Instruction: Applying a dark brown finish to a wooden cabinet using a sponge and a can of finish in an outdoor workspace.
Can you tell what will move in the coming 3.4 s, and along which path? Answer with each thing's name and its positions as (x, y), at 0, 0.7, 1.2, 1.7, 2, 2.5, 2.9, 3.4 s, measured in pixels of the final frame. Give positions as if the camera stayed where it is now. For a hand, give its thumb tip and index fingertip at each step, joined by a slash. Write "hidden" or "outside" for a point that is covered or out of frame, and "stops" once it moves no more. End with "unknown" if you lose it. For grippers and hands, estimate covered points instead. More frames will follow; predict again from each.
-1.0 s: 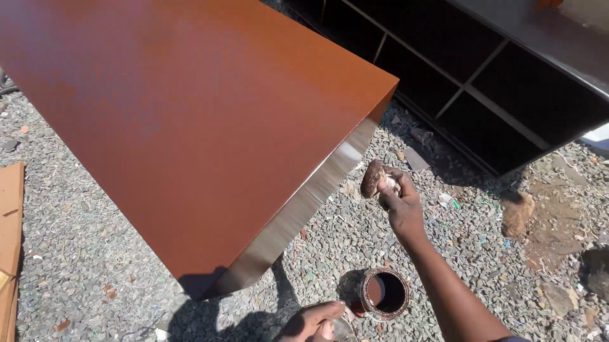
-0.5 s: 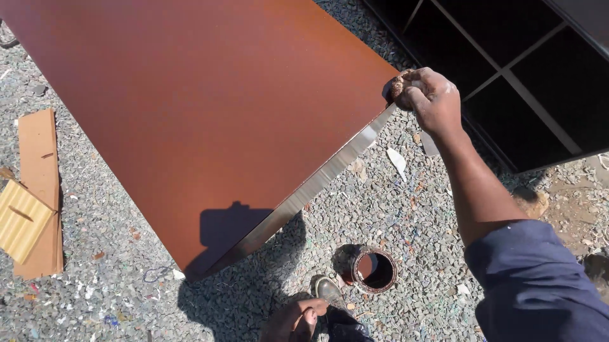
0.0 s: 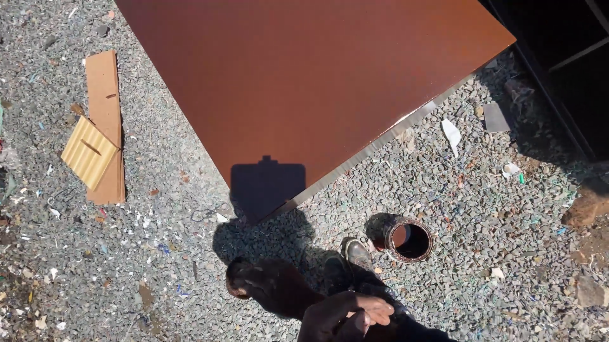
brown-stained sponge: (235, 281) (394, 277) (309, 198) (230, 282) (345, 252) (403, 269) (414, 253) (419, 262)
left hand: (368, 313)/(383, 305) (312, 309)/(330, 300) (257, 325)/(266, 305) outside/(225, 328) (251, 318)/(264, 304) (355, 245)/(353, 253) (379, 218)/(372, 222) (390, 259)/(388, 250)
right hand: (254, 279)/(241, 271) (412, 286)/(407, 272) (308, 200)/(313, 196) (233, 288)/(239, 279) (352, 254)/(352, 250) (423, 260)/(418, 260) (425, 259)/(420, 256) (440, 259)/(433, 255)

